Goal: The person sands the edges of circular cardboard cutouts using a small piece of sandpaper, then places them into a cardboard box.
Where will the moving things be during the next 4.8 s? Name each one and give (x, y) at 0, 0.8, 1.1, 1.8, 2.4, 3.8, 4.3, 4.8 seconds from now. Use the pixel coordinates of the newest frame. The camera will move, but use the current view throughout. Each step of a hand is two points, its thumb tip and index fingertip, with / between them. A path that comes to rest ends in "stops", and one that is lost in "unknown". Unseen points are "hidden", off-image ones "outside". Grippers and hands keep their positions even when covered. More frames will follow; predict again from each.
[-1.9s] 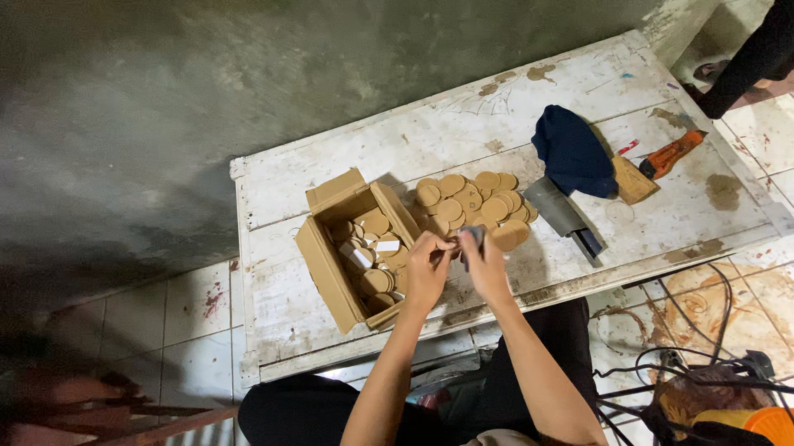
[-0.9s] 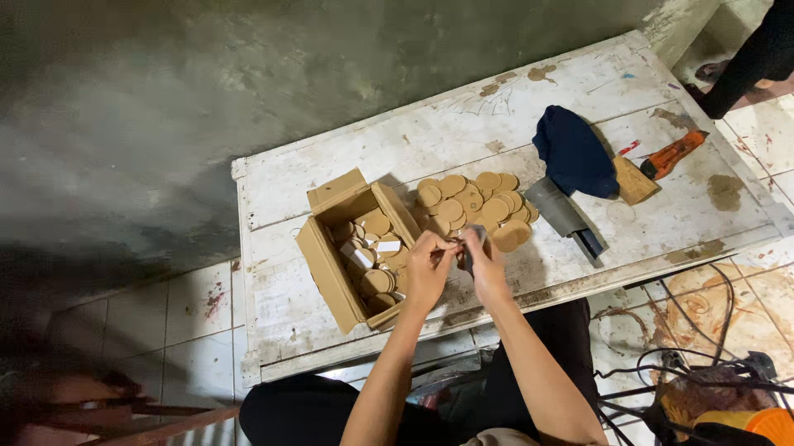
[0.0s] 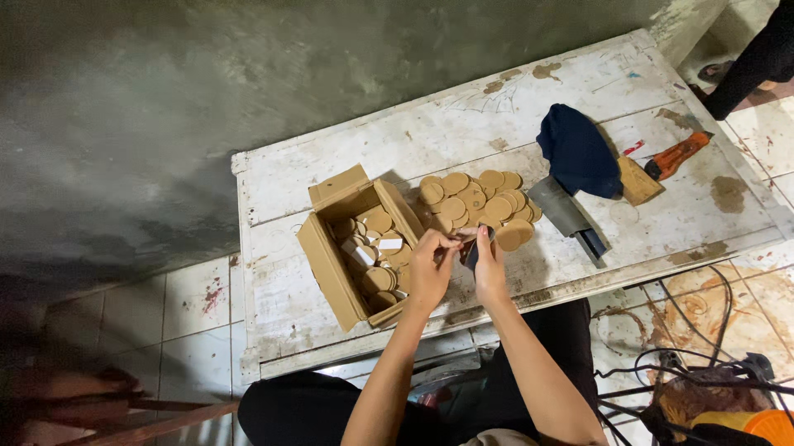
right hand: (480, 223)/(487, 234) (473, 233)/(483, 234) (473, 229)/(476, 236) (468, 229)/(474, 235) (482, 224)/(485, 226) (451, 239)/(462, 254) (474, 235)/(474, 253) (485, 226)/(485, 244)

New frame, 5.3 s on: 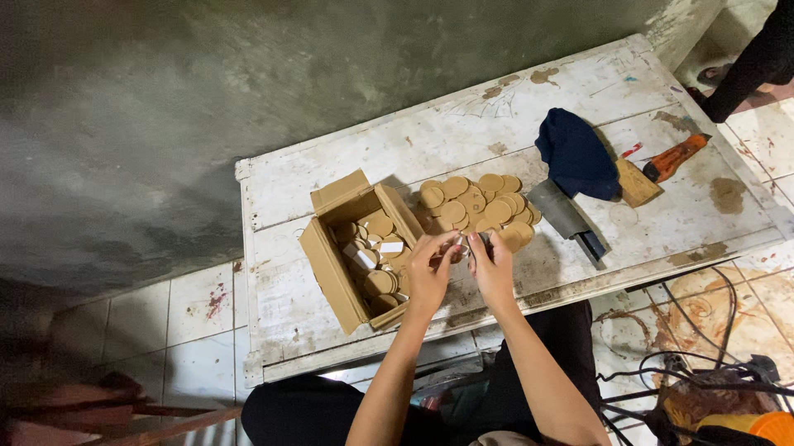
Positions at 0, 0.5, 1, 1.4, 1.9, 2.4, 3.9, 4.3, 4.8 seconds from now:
small dark gray sandpaper piece: (483, 244) (475, 250) (477, 249) (478, 247) (476, 249) (469, 261) stops
left hand: (456, 246)/(455, 232) (455, 247)/(449, 250) (458, 250)/(451, 252) (455, 248)/(447, 252) (454, 249)/(446, 253) (456, 250)/(448, 255) (459, 259)/(451, 263) stops
right hand: (472, 231)/(471, 251) (463, 237)/(470, 257) (459, 239)/(465, 259) (464, 234)/(465, 258) (457, 236)/(459, 259) (465, 231)/(460, 238) (462, 236)/(463, 244) (473, 235)/(458, 245) (477, 238)/(453, 244)

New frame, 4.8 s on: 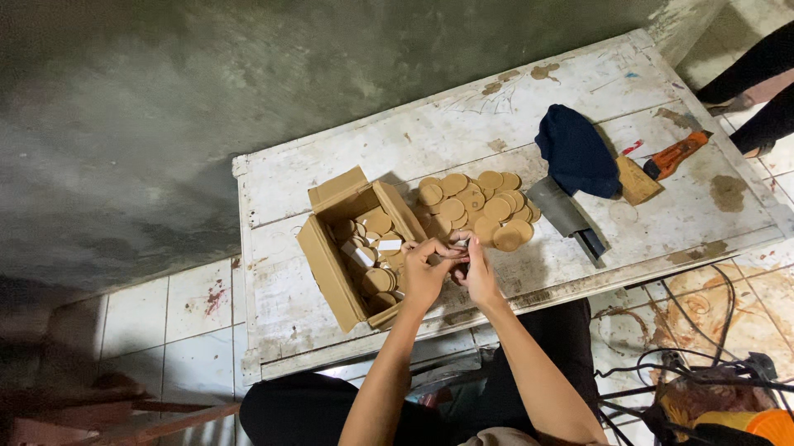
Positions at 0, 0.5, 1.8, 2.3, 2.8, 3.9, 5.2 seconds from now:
small dark gray sandpaper piece: (463, 260) (465, 261) (503, 240) (492, 241) (482, 242) (472, 245) (472, 250)
round brown cardboard cutout: hidden hidden hidden (416, 228) (457, 245) (448, 251) (454, 249)
left hand: (464, 253)/(452, 259) (466, 252)/(449, 256) (388, 233)/(369, 214) (400, 223)/(408, 225) (467, 246)/(459, 243) (455, 246)/(449, 249) (460, 251)/(451, 252)
right hand: (475, 235)/(451, 241) (474, 233)/(458, 250) (506, 224)/(500, 232) (496, 224)/(487, 234) (482, 228)/(486, 229) (462, 231)/(459, 241) (473, 225)/(473, 228)

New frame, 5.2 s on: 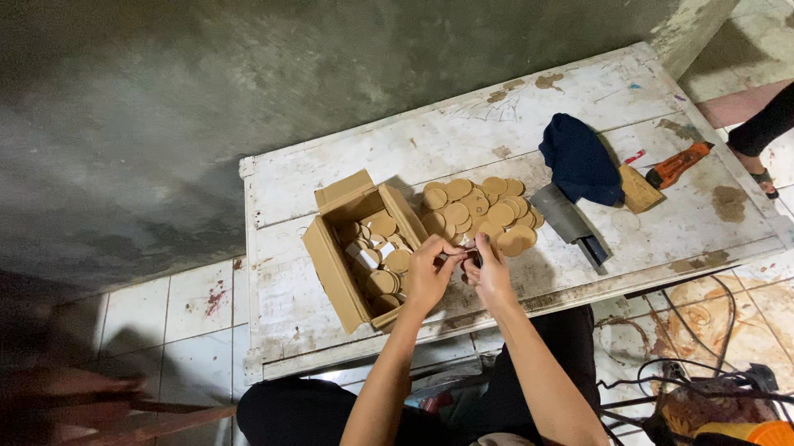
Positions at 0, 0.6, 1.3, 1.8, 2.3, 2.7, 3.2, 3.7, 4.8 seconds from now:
right hand: (478, 230)/(477, 233) (473, 239)/(466, 248) (457, 241)/(462, 239) (460, 245)/(458, 250) (465, 245)/(459, 248) (477, 239)/(466, 245) (462, 231)/(463, 244) (470, 236)/(458, 261) (478, 237)/(469, 249)

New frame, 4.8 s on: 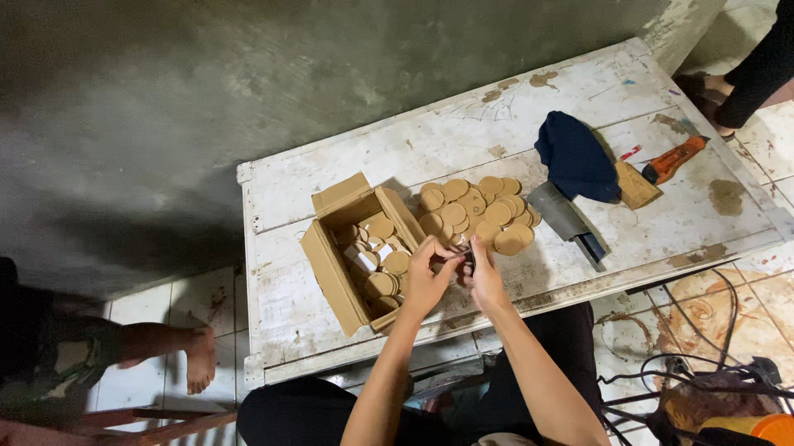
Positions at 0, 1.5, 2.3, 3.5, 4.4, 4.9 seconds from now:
right hand: (474, 237)/(465, 248) (478, 234)/(458, 257) (456, 249)/(454, 251) (461, 240)/(457, 252) (457, 243)/(461, 255) (468, 236)/(464, 247)

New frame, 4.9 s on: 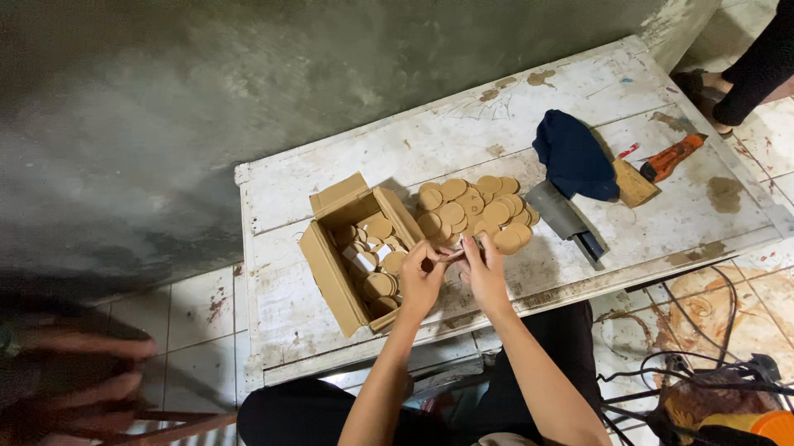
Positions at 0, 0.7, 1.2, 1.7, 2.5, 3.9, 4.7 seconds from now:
left hand: (447, 255)/(435, 265) (459, 252)/(455, 248) (451, 252)/(447, 254) (457, 253)/(449, 261) (452, 252)/(442, 261) stops
right hand: (466, 235)/(463, 246) (465, 241)/(468, 254) (467, 240)/(459, 250) (472, 240)/(463, 248) (462, 236)/(479, 230) (449, 239)/(453, 241) (451, 245)/(457, 245)

